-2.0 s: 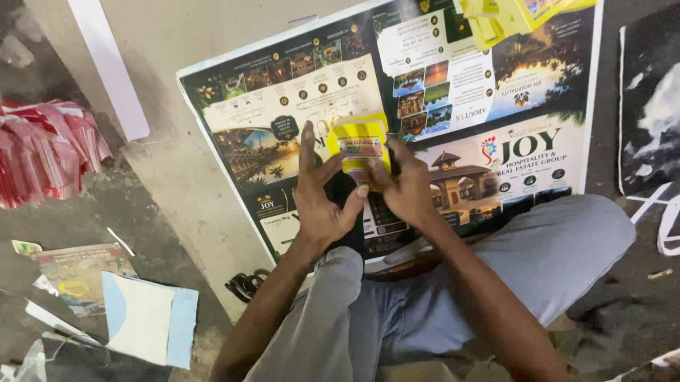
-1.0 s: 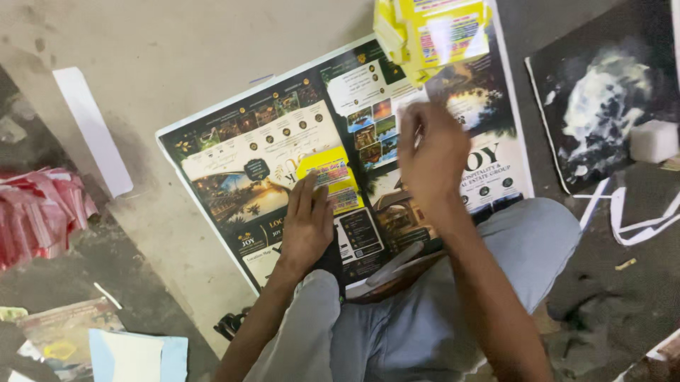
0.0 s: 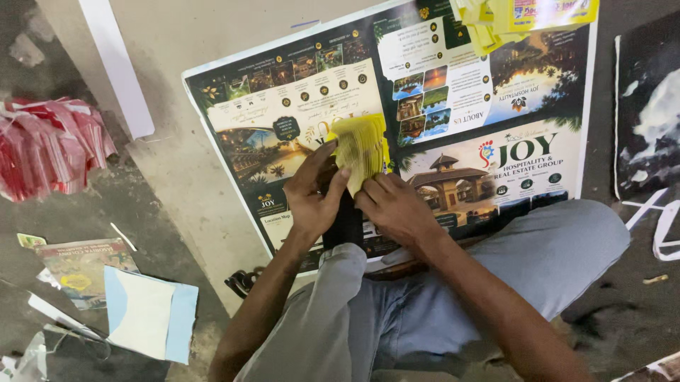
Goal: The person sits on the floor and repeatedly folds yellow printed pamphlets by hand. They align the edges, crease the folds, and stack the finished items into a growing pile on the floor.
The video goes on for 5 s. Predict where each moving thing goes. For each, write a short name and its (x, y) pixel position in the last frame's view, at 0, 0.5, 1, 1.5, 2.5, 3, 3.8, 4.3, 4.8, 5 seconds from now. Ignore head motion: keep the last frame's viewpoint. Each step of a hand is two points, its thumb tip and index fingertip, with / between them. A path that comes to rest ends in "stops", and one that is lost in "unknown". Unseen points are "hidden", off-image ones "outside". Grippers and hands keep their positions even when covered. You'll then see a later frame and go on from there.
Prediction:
left hand: (347, 170)/(333, 145) (327, 174)/(323, 158) (326, 169)/(325, 152) (327, 169)/(325, 154) (325, 166)/(320, 151) (325, 165)/(326, 150) (325, 161)/(320, 146) stops
right hand: (367, 209)/(363, 197) (362, 208)/(355, 197) (361, 205)/(356, 198) (361, 208)/(355, 199) (357, 209)/(354, 202) (358, 210)/(353, 202) (354, 211)/(353, 204) (345, 215)/(351, 206) (341, 226)/(349, 205) (339, 229)/(349, 204)

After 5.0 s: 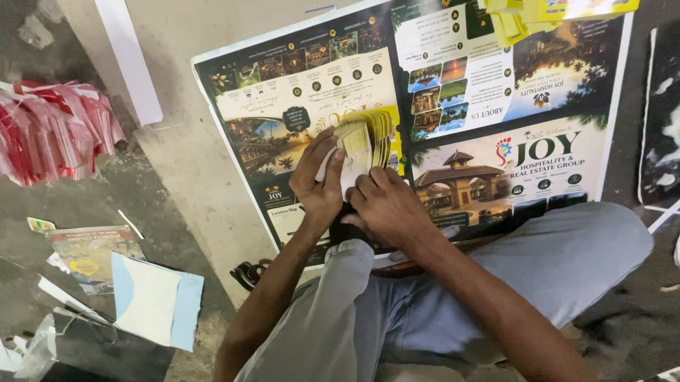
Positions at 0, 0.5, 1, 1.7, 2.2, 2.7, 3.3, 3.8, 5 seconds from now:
left hand: (338, 151)/(332, 138) (340, 151)/(335, 137) (342, 151)/(337, 138) (344, 152)/(340, 139) (347, 151)/(343, 136) (344, 150)/(343, 134) (352, 150)/(342, 134) (365, 154)/(346, 140) (362, 146)/(352, 133)

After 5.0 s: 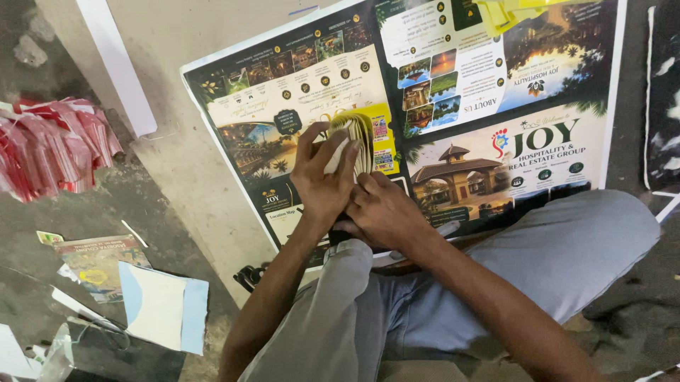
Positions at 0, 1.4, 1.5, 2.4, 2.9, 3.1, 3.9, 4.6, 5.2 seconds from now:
thick bundle of yellow pamphlets: (352, 146) (349, 147) (349, 147) (353, 160) (368, 144) (393, 131) outside outside outside
left hand: (355, 144)/(344, 132) (352, 142)/(343, 129) (357, 144)/(344, 131) (349, 144)/(338, 135) (355, 162)/(301, 119) (340, 154)/(328, 128) (346, 125)/(340, 110) (351, 125)/(344, 108) (352, 125)/(344, 109)
right hand: (340, 232)/(352, 208) (336, 234)/(346, 206) (337, 234)/(346, 207) (373, 171)/(378, 154) (382, 152)/(383, 136) (417, 133)/(414, 117) outside (530, 30)/outside (534, 31)/outside

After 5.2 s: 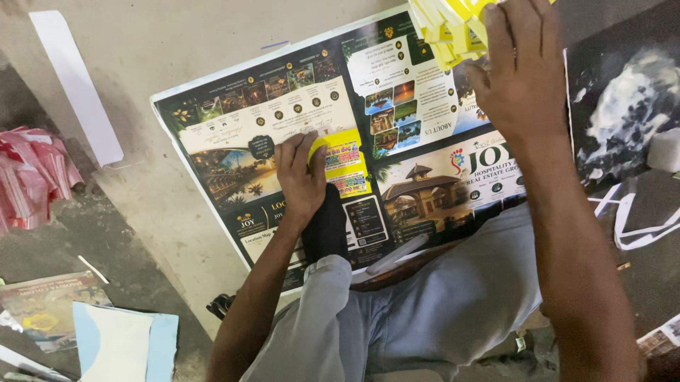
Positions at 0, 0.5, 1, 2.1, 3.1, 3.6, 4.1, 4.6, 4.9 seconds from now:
large pile of yellow pamphlets: (452, 28) (452, 28) (452, 28) (452, 28) (452, 28) (452, 28) (452, 28) (452, 28) outside
thick bundle of yellow pamphlets: (476, 13) (492, 10) (492, 15) outside outside outside outside outside outside
thin bundle of yellow pamphlets: (342, 163) (342, 163) (342, 163) (338, 168) (330, 160) (163, 151) (140, 164) (139, 151) (139, 151)
left hand: (323, 149)/(315, 134) (322, 149)/(315, 133) (322, 149)/(315, 134) (320, 157)/(319, 149) (314, 147)/(314, 137) (135, 128)/(128, 115) (104, 144)/(88, 141) (376, 29)/outside outside
right hand: (475, 69)/(491, 15) (475, 59)/(486, 10) (464, 56)/(448, 39) (359, 166)/(360, 144) (355, 169)/(358, 144) (353, 167)/(354, 146) (360, 165)/(365, 140) outside outside

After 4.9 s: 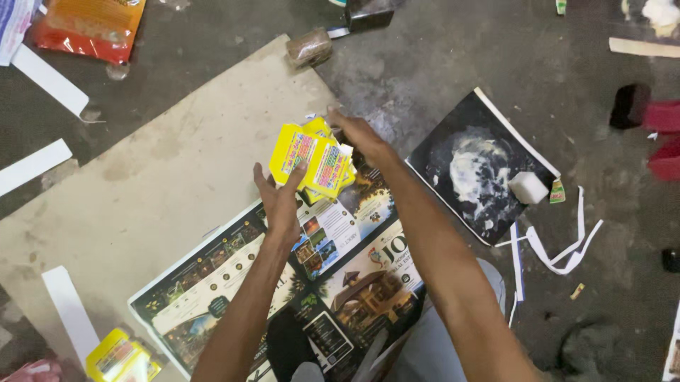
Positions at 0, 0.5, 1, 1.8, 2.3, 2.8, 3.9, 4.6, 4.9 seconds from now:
large pile of yellow pamphlets: (313, 162) (308, 171) (305, 173) (260, 230) outside (107, 378) (95, 369) (106, 375) (108, 378)
thick bundle of yellow pamphlets: (311, 160) (305, 170) (301, 173) (248, 235) outside outside outside outside outside
left hand: (302, 166)/(257, 165) (295, 176)/(285, 162) (290, 179)/(288, 166) (244, 239)/(220, 213) outside outside/(83, 379) outside outside/(84, 381) outside/(92, 379)
right hand: (322, 103)/(316, 129) (314, 123)/(327, 139) (306, 123)/(329, 126) (275, 179)/(278, 171) (88, 327)/(103, 308) (99, 319)/(124, 278) (303, 302)/(300, 272) (91, 333)/(121, 308) (75, 352)/(127, 299)

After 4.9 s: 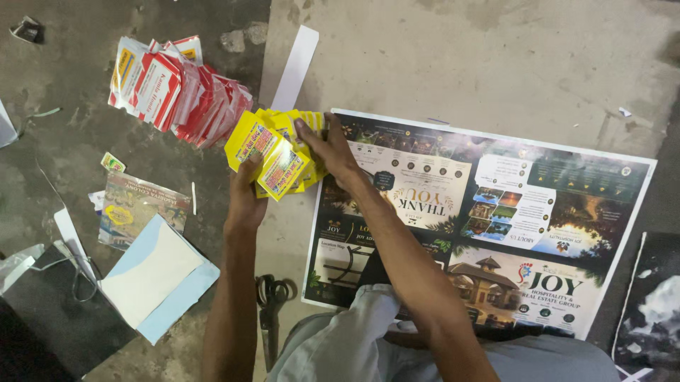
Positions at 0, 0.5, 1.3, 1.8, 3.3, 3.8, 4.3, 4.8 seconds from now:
large pile of yellow pamphlets: (276, 153) (305, 112) (326, 103) (328, 115) stops
thick bundle of yellow pamphlets: (267, 155) (298, 113) (316, 103) (394, 174) (449, 220) (435, 225) (449, 218) (427, 229)
left hand: (256, 156)/(262, 141) (285, 114)/(292, 100) (310, 104)/(273, 74) (368, 186)/(351, 126) (436, 208)/(443, 204) (425, 209)/(434, 204) (420, 219)/(431, 205) (423, 232)/(415, 214)
right hand: (292, 118)/(323, 109) (335, 77)/(359, 68) (327, 157)/(320, 135) (436, 189)/(438, 168) (449, 219)/(463, 216) (441, 228)/(443, 217) (464, 234)/(478, 214) (449, 235)/(460, 226)

